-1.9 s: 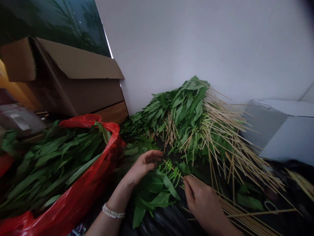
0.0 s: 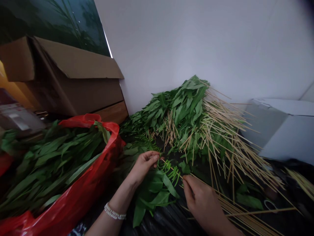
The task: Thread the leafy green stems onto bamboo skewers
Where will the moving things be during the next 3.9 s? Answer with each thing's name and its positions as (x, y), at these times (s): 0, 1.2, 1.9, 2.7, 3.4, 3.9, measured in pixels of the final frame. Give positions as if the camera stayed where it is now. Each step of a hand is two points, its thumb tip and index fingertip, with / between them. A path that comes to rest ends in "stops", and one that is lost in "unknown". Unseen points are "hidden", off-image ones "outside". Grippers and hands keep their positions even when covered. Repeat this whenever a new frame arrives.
bamboo skewer threaded with greens: (171, 169) (171, 170) (155, 199) (157, 192) (173, 168) (173, 168)
leafy green stem: (151, 173) (153, 176) (151, 176) (151, 172) (151, 164) (154, 170)
left hand: (161, 156)/(161, 155) (165, 160)/(163, 160) (161, 157)/(164, 157) (162, 160)/(160, 159) (149, 149)/(147, 148) (161, 155)/(161, 151)
right hand: (186, 182)/(182, 187) (185, 182)/(182, 187) (177, 205)/(170, 202) (178, 204)/(170, 198) (189, 181)/(183, 180) (188, 181)/(183, 182)

